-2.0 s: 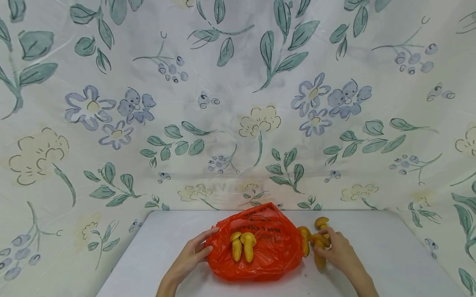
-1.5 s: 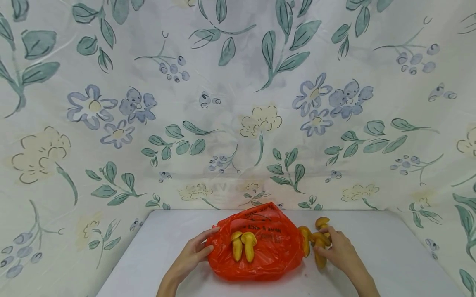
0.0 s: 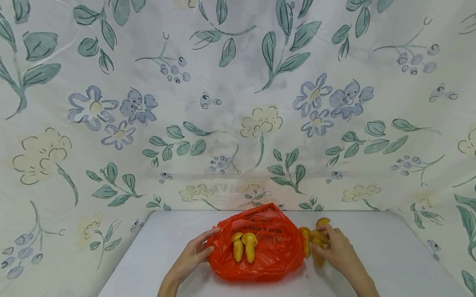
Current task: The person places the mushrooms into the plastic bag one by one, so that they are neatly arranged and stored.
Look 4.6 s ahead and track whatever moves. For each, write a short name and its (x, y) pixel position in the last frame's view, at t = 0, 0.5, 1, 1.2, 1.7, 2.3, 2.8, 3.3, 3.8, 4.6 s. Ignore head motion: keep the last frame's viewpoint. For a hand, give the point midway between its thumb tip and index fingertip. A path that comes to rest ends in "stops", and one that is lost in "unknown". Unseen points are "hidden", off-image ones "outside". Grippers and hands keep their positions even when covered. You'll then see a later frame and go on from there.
yellow mushroom with darker cap: (318, 248) (315, 247) (306, 244) (300, 242) (292, 239) (281, 238) (276, 241) (275, 243) (273, 243) (269, 243)
right hand: (302, 237) (299, 236) (289, 233) (283, 232) (277, 229) (266, 228) (262, 230) (261, 233) (259, 233) (254, 233)

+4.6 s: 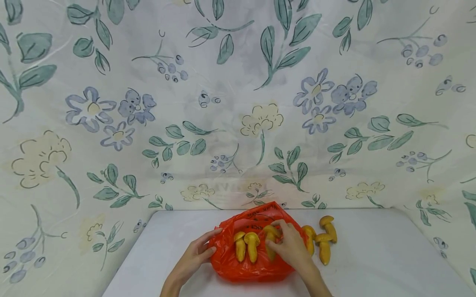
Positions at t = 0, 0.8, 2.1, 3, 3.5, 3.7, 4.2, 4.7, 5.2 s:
right hand: (256, 232) (254, 234) (253, 239) (256, 239) (256, 238) (255, 237) (254, 235) (257, 232) (271, 231)

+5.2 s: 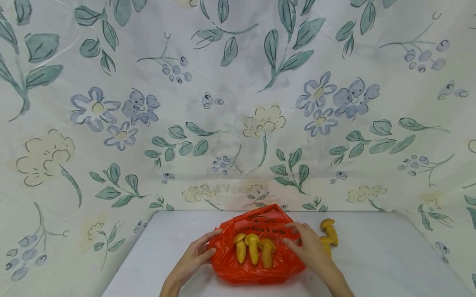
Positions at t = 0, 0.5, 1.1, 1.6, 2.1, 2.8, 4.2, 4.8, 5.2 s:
right hand: (272, 233) (291, 229) (299, 231) (304, 233) (310, 236) (309, 241) stops

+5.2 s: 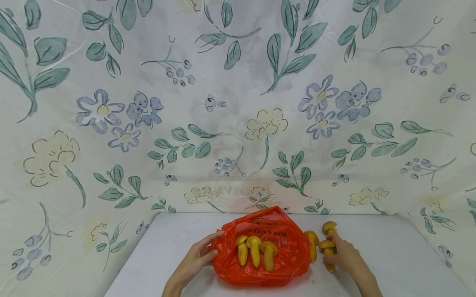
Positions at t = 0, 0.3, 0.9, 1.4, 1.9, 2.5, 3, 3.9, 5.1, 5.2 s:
yellow mushroom: (329, 255) (329, 255) (329, 255) (329, 255) (329, 253) (329, 249) (328, 247) (321, 244) (308, 242) (306, 242)
right hand: (311, 247) (311, 247) (311, 247) (311, 247) (312, 245) (312, 241) (311, 240) (305, 236) (292, 233) (289, 233)

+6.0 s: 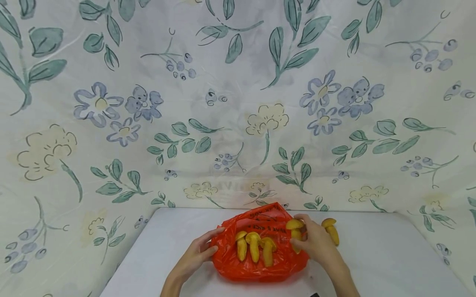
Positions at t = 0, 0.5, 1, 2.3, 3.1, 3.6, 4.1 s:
yellow mushroom: (296, 236) (288, 239) (283, 243) (280, 245) stops
right hand: (279, 227) (271, 231) (267, 235) (265, 237) (266, 239) stops

